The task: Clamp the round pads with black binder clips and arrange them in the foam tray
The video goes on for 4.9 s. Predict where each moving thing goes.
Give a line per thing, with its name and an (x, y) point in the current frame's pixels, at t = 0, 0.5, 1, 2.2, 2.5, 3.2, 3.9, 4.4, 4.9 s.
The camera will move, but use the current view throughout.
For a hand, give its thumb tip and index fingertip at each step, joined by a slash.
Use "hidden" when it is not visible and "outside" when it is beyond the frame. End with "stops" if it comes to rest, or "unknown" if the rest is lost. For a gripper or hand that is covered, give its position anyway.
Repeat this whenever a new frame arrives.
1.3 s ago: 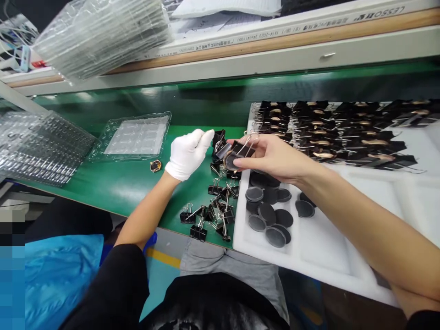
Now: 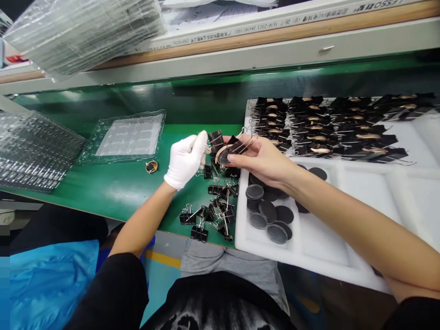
dark round pad: (225, 158) (223, 161) (236, 139) (233, 152) (236, 151) outside (435, 110) hidden hidden
rose-gold watch case: (222, 154) (220, 159) (235, 136) (233, 149) (235, 147) outside (439, 105) hidden hidden
black binder clip: (236, 146) (233, 150) (248, 130) (244, 148) (247, 150) outside outside hidden hidden
black binder clip: (216, 141) (222, 144) (225, 147) (222, 151) (227, 151) outside (414, 111) hidden hidden
rose-gold watch case: hidden hidden hidden hidden hidden (140, 160) hidden hidden (123, 170)
left hand: (209, 133)/(206, 155) (219, 148)/(203, 168) (219, 153)/(208, 173) (218, 144)/(220, 149) (221, 149)/(222, 152) (211, 142)/(216, 141) (213, 142)/(215, 143) (179, 141)/(181, 136) (143, 175)/(127, 164)
right hand: (225, 160)/(226, 146) (221, 166)/(226, 151) (233, 138)/(238, 134) (231, 160)/(229, 148) (235, 164)/(230, 153) outside (410, 112)/(408, 111) (430, 116)/(437, 111) (301, 201)/(291, 185)

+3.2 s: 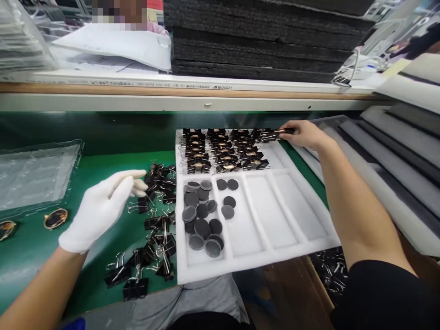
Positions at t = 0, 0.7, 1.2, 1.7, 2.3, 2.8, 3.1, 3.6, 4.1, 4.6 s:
dark round pad: (287, 133) (272, 140) hidden hidden hidden hidden hidden hidden hidden hidden
rose-gold watch case: (287, 130) (272, 137) hidden hidden hidden hidden hidden hidden hidden hidden
black binder clip: (292, 131) (277, 139) hidden hidden hidden hidden hidden hidden hidden hidden
black binder clip: (280, 133) (266, 139) hidden hidden hidden hidden hidden hidden hidden hidden
dark round pad: (228, 212) (228, 212) (228, 212) (228, 212) (234, 214) (220, 211) (189, 222) (146, 202) (158, 190) (158, 193)
rose-gold watch case: (5, 229) hidden hidden outside (36, 242) (58, 233) (76, 237) (102, 230) (117, 201) (123, 211)
left hand: (132, 180)/(142, 176) (138, 178)/(144, 177) (93, 182)/(99, 175) (37, 238)/outside (58, 238)/(49, 216) (76, 231)/(75, 211) (86, 237)/(101, 214) (130, 200)/(142, 195) (151, 192)/(151, 175) (147, 189)/(157, 177)
right hand: (273, 135)/(276, 134) (264, 141)/(264, 140) (267, 145)/(268, 142) (224, 213)/(218, 200) (232, 219)/(231, 213) (215, 217)/(215, 206) (184, 230)/(186, 219) (149, 207)/(143, 200) (162, 185)/(160, 185) (155, 186)/(166, 185)

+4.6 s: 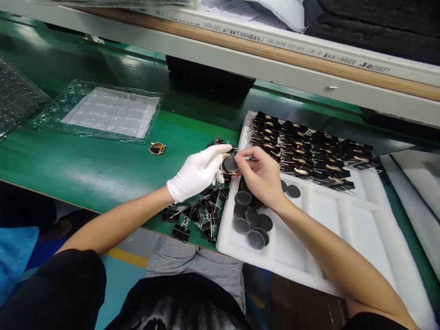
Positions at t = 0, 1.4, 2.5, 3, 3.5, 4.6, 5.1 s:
dark round pad: (230, 164) (227, 169) (222, 167) (239, 161) (238, 163) (227, 172) (231, 165)
rose-gold watch case: (228, 165) (224, 168) (221, 165) (238, 157) (237, 160) (223, 172) (227, 164)
black binder clip: hidden (221, 156) (221, 154) (226, 162) (228, 165) (234, 162) (242, 152)
left hand: (224, 155)/(231, 148) (219, 163)/(198, 171) (221, 152)/(201, 168) (219, 165)/(201, 174) (222, 166)/(206, 175) (220, 158)/(204, 173) (218, 156)/(201, 171)
right hand: (234, 156)/(238, 159) (226, 169)/(227, 165) (223, 168)/(222, 161) (235, 160)/(234, 158) (233, 163)/(233, 160) (225, 181)/(226, 159) (232, 163)/(235, 150)

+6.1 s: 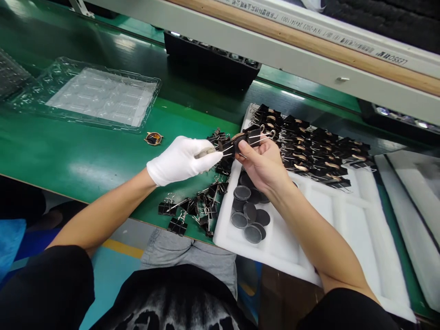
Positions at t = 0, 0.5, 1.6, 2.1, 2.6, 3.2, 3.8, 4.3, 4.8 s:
dark round pad: (240, 144) (242, 150) (247, 174) (412, 167) (394, 166) (376, 165) hidden hidden hidden
rose-gold watch case: (239, 140) (242, 146) (248, 170) (418, 163) (398, 162) (379, 162) hidden hidden hidden
black binder clip: (253, 136) (258, 145) (261, 177) (429, 170) (409, 168) (389, 167) hidden hidden hidden
black binder clip: (228, 148) (226, 148) (234, 170) (395, 161) (379, 161) (363, 161) hidden hidden hidden
dark round pad: (288, 204) (288, 204) (288, 204) (288, 204) (288, 204) (288, 204) (293, 207) (240, 165) (239, 147)
rose-gold watch case: (153, 138) (153, 138) (153, 138) (153, 138) (153, 138) (153, 138) (153, 138) (159, 140) (236, 146)
left hand: (221, 154)/(211, 164) (221, 139)/(218, 162) (231, 178)/(234, 168) (222, 149)/(223, 134) (221, 149)/(223, 139) (215, 149)/(218, 136) (115, 133)/(123, 124) (161, 144)/(163, 127) (231, 152)/(246, 122)
right hand: (237, 142)/(245, 137) (237, 153)/(248, 143) (245, 179)/(239, 177) (393, 162)/(390, 158) unknown

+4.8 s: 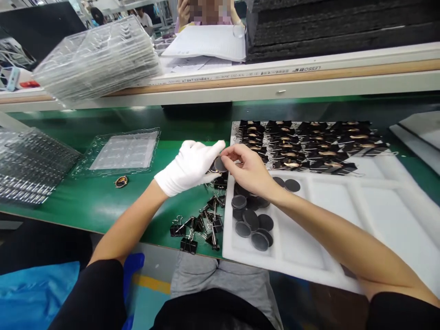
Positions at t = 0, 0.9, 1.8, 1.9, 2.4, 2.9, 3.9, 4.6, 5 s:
dark round pad: (221, 164) (220, 161) (216, 169) (216, 169) (215, 177) (217, 168) (231, 152) (217, 173) (213, 178)
rose-gold watch case: (217, 165) (219, 160) (215, 168) (215, 168) (214, 175) (217, 166) (232, 150) (216, 174) (212, 179)
black binder clip: hidden hidden (196, 169) (195, 169) (208, 162) (208, 160) (226, 147) (225, 162) (220, 167)
black binder clip: hidden hidden hidden hidden hidden hidden (194, 170) (210, 162) (208, 161)
left hand: (217, 170)/(221, 144) (210, 179)/(204, 172) (187, 165)/(184, 166) (190, 166)/(187, 170) (206, 168)/(205, 166) (208, 167)/(194, 177) (193, 152)/(188, 162) (202, 155)/(203, 167) (210, 165)/(200, 175)
right hand: (220, 159)/(221, 159) (220, 156)/(222, 156) (215, 164)/(215, 167) (214, 165)/(214, 167) (215, 172)/(213, 170) (218, 163)/(220, 162) (228, 153)/(231, 148) (216, 172)/(222, 162) (211, 179)/(219, 164)

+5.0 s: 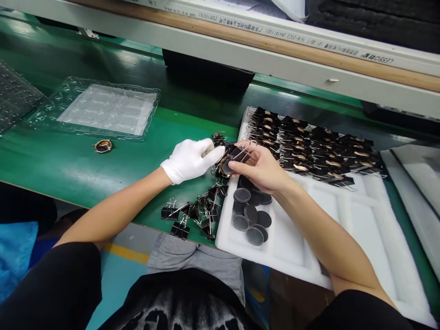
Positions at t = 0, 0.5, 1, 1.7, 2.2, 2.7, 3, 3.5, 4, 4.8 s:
dark round pad: (228, 165) (242, 147) (244, 145) (237, 159) (239, 163) (419, 161) (395, 176) (378, 172) hidden hidden
rose-gold watch case: (225, 166) (239, 148) (242, 142) (237, 155) (239, 156) (424, 156) (398, 172) (381, 168) hidden hidden
black binder clip: (237, 154) (253, 138) (257, 137) (253, 153) (250, 163) outside (412, 178) (392, 175) hidden hidden
black binder clip: (219, 143) (223, 143) (232, 151) (222, 158) (228, 160) (395, 157) (376, 170) (363, 167) hidden hidden
dark round pad: hidden hidden hidden hidden hidden (294, 184) (294, 184) (294, 184) (294, 184) (279, 176)
rose-gold watch case: (103, 146) (103, 146) (103, 146) (103, 146) (103, 146) (103, 146) (103, 146) (103, 146) (103, 146) (168, 164)
left hand: (222, 149)/(206, 158) (224, 152)/(199, 159) (228, 155)/(202, 167) (225, 137)/(221, 165) (226, 151)/(225, 155) (227, 164)/(230, 156) (227, 158)/(229, 152) (224, 155)/(226, 149) (81, 126)/(75, 124) (163, 170)/(160, 164)
right hand: (228, 166)/(233, 150) (240, 144)/(245, 138) (242, 142)/(251, 138) (235, 157)/(246, 146) (239, 157)/(234, 153) (399, 162)/(399, 158) (379, 172)/(381, 171) (366, 172)/(367, 163) (313, 216)/(301, 204) unknown

